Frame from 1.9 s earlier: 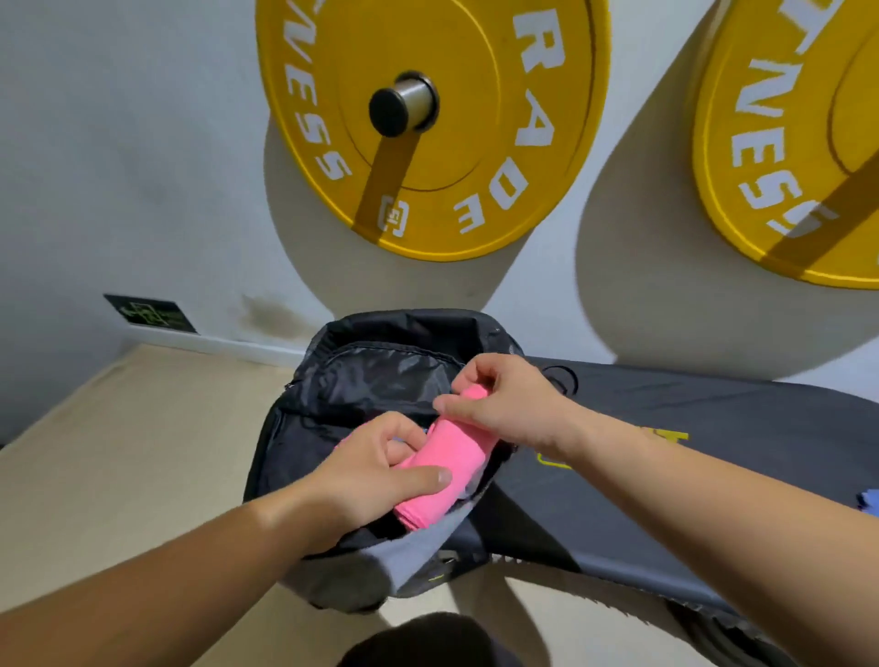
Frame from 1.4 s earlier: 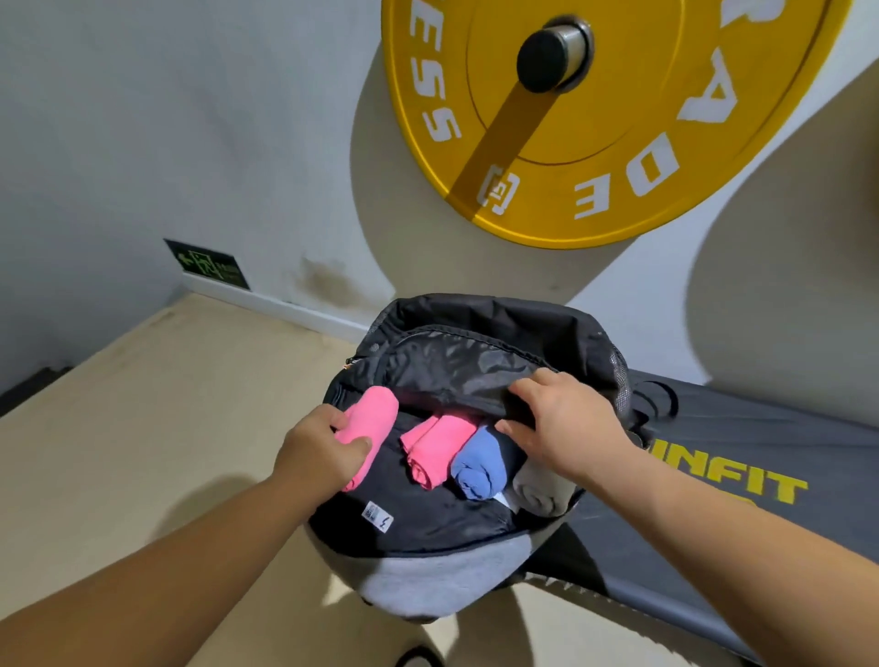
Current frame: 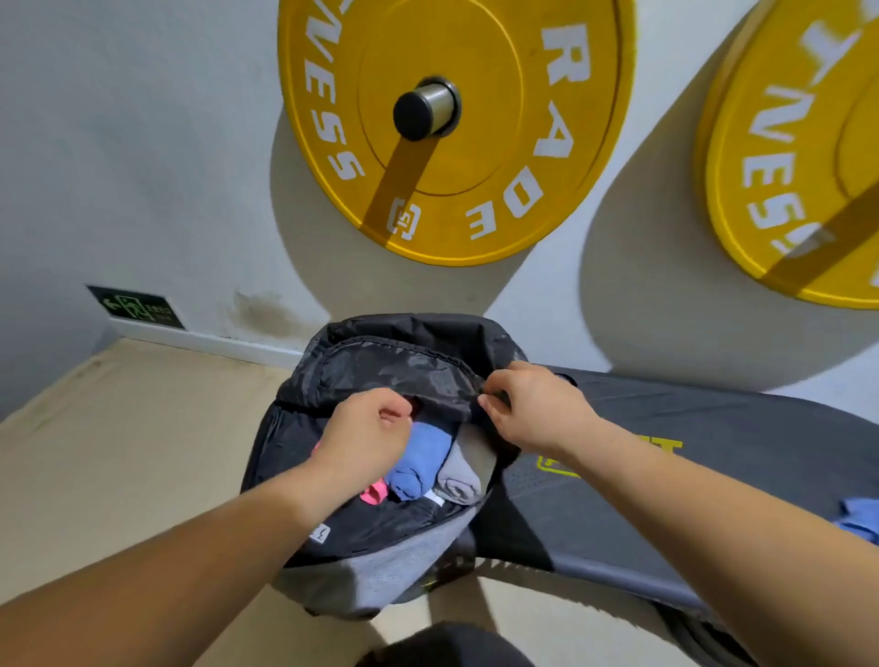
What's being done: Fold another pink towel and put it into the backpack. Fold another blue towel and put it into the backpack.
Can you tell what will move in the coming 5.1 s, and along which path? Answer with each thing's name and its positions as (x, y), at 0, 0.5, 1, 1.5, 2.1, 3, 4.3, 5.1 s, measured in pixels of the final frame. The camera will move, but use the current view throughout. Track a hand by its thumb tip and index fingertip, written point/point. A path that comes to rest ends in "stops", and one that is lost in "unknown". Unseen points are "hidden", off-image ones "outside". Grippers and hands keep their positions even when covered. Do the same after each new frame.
blue towel: (860, 518) (860, 518) (863, 552) (757, 467) (635, 495) (649, 531) (683, 541) (667, 541)
gray and black backpack: (385, 454) (644, 433) stops
left hand: (401, 422)/(411, 420) (795, 480)/(804, 494) (756, 531)/(764, 524) (822, 492)/(772, 430) (734, 401)/(782, 419) (694, 514)/(659, 512) (720, 486)/(704, 494) (716, 514)/(675, 512)
right hand: (482, 395)/(485, 399) (815, 477)/(822, 485) outside (856, 371)/outside (858, 428)/(840, 440) (875, 456)/(870, 444) outside outside

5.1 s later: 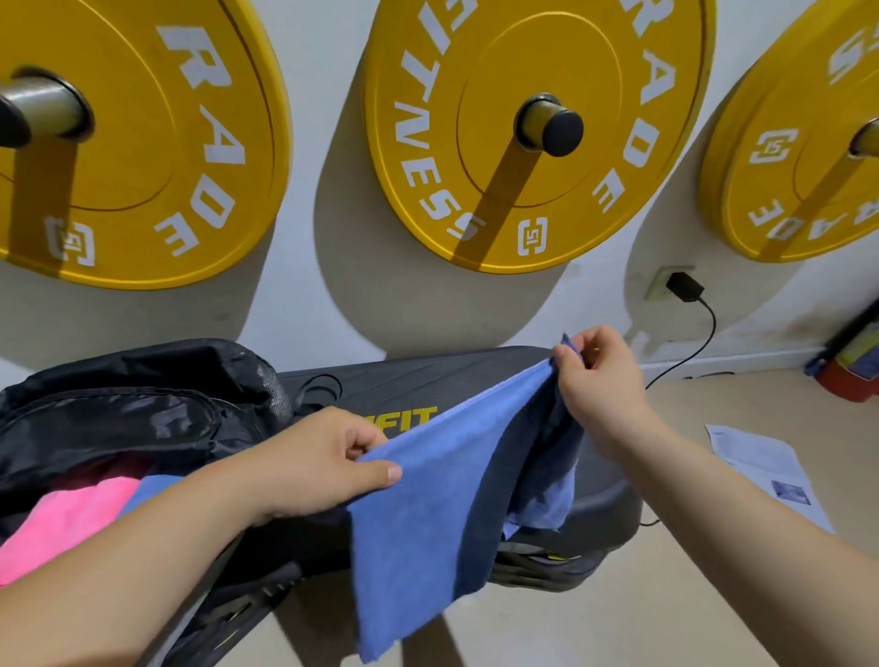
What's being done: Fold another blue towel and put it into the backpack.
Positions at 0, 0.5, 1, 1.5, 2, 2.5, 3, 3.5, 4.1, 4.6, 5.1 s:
blue towel: (460, 488) (440, 489) (427, 506) (428, 517) (428, 504) (381, 515) (419, 455) (413, 435) (427, 426) (431, 489) (428, 464)
left hand: (398, 472)/(371, 482) (399, 406)/(375, 437) (416, 400)/(426, 402) (415, 409)/(436, 411) (405, 409)/(422, 415) (373, 362)/(391, 361) (308, 347)/(324, 352) (287, 323)/(298, 323) (313, 447)/(321, 452) (315, 490)/(313, 500) (340, 422)/(340, 425)
right hand: (561, 346)/(568, 355) (529, 351)/(535, 368) (426, 398)/(426, 415) (438, 417)/(425, 434) (445, 415)/(432, 379) (408, 471)/(418, 447) (499, 457)/(550, 447) (553, 348)/(552, 352) (546, 451)/(549, 456) (539, 479)/(549, 493) (510, 419)/(516, 424)

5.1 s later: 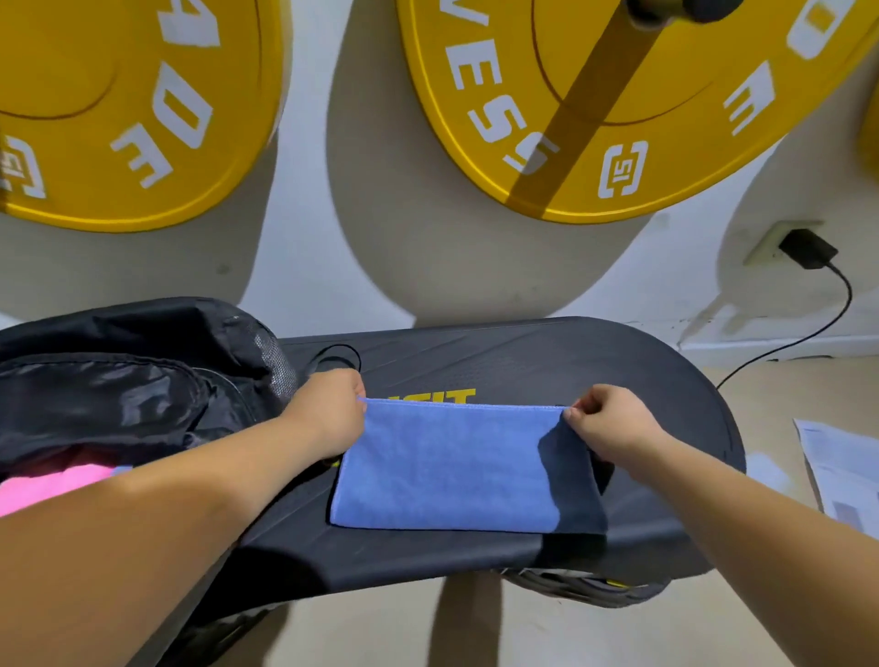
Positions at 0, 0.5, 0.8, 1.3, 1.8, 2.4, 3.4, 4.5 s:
blue towel: (464, 465) (468, 474) (460, 457) (448, 437) (437, 423) (433, 417) (441, 436) (439, 442)
left hand: (357, 406)/(357, 410) (384, 483)/(365, 449) (364, 407)/(360, 402) (395, 353)/(405, 327) (440, 530)/(430, 522) (434, 517)/(423, 513) (390, 529)/(397, 520) (383, 523)/(401, 498)
right hand: (570, 413)/(578, 420) (534, 433)/(553, 428) (544, 447)/(550, 418) (486, 468)/(510, 495) (473, 544)/(493, 509) (485, 476)/(473, 476) (500, 531)/(497, 516) (479, 525)/(479, 488)

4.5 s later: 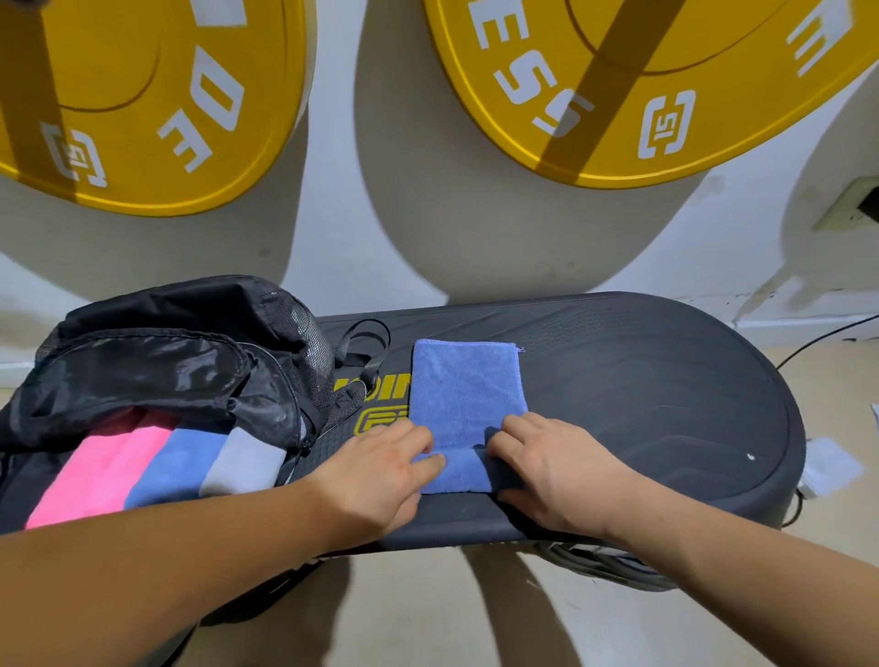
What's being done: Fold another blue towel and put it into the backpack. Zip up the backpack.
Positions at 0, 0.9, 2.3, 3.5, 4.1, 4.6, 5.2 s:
blue towel: (467, 415) (459, 429) (449, 456) outside (3, 455) outside hidden
gray and black backpack: (172, 419) (172, 419) (172, 419) (142, 478) (102, 475) (94, 492) (38, 498)
left hand: (412, 491)/(429, 469) (415, 476)/(424, 453) (422, 471)/(415, 444) outside outside/(9, 450) outside outside
right hand: (506, 498)/(507, 462) (486, 491)/(507, 457) (470, 466)/(459, 405) (127, 436)/(141, 401) (76, 363)/(110, 364) (37, 337)/(137, 328) outside

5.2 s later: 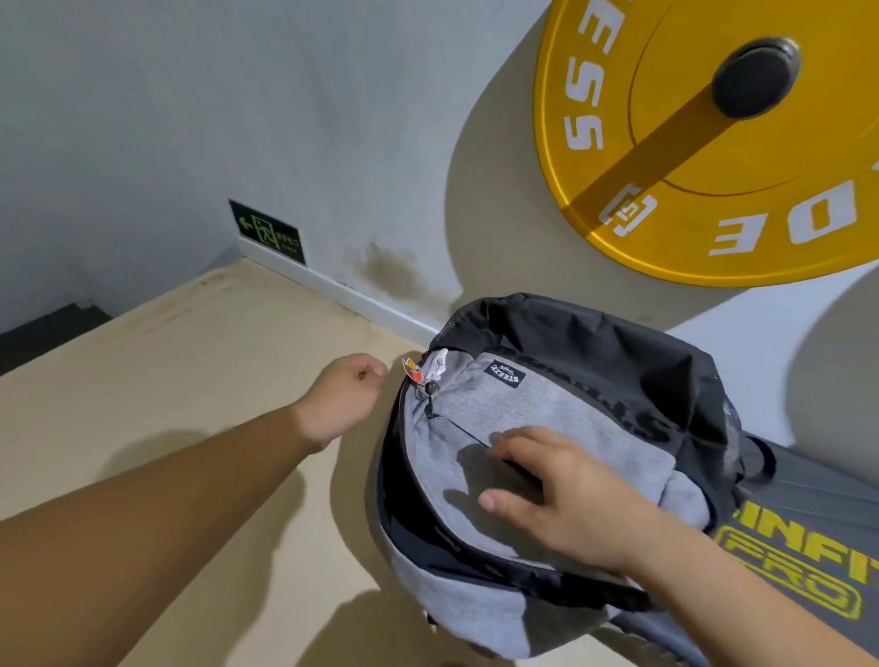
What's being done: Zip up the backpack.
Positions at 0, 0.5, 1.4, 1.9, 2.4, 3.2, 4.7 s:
gray and black backpack: (549, 468) (559, 448) (549, 455) (548, 457) (547, 457) (547, 455) (561, 475)
left hand: (376, 369)/(389, 382) (400, 400)/(416, 395) (402, 377)/(405, 385) (391, 380)/(401, 387) (400, 384)/(409, 389) (399, 508)/(384, 526) (402, 505)/(400, 522)
right hand: (483, 498)/(487, 461) (401, 426)/(391, 384) (420, 399)/(434, 386) (417, 413)/(432, 412) (424, 395)/(445, 408) (421, 443)/(415, 419) (501, 606)/(514, 614)

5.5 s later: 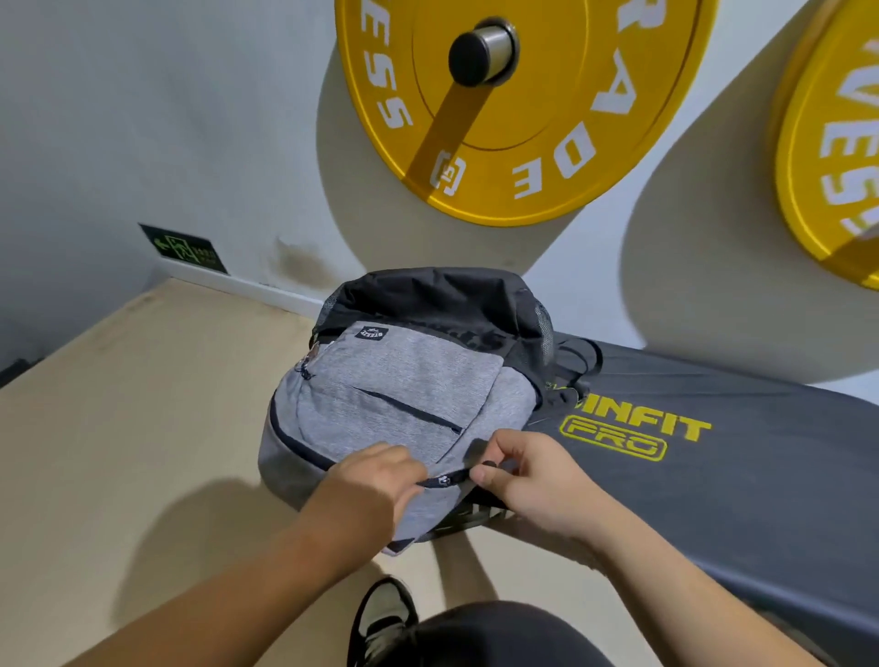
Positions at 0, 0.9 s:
left hand: (421, 494)/(420, 495) (433, 476)/(443, 473)
right hand: (475, 472)/(494, 482) (569, 403)/(578, 410)

